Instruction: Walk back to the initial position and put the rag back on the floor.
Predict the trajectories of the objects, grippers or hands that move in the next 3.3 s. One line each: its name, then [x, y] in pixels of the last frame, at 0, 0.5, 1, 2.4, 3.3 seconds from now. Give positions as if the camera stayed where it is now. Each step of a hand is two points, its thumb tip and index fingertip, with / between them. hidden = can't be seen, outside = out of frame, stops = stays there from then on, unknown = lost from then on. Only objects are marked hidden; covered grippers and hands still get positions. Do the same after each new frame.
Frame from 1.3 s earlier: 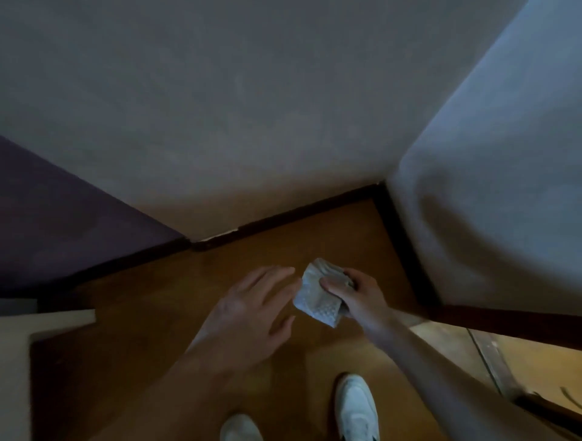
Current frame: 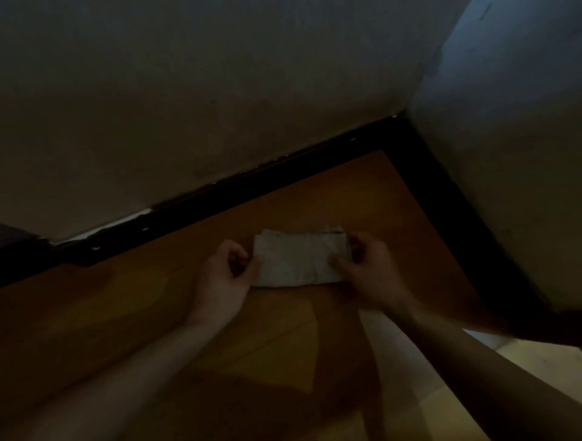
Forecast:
folded gray rag: [300, 259] [305, 261] [302, 264] [372, 197] [377, 192]
left hand: [260, 256]/[247, 260] [283, 260]/[274, 241] [298, 315]/[295, 301] [358, 234]/[346, 206] [343, 233]/[330, 203]
right hand: [330, 253]/[333, 237] [329, 254]/[330, 229] [353, 290]/[348, 275] [377, 242]/[387, 216] [371, 240]/[376, 217]

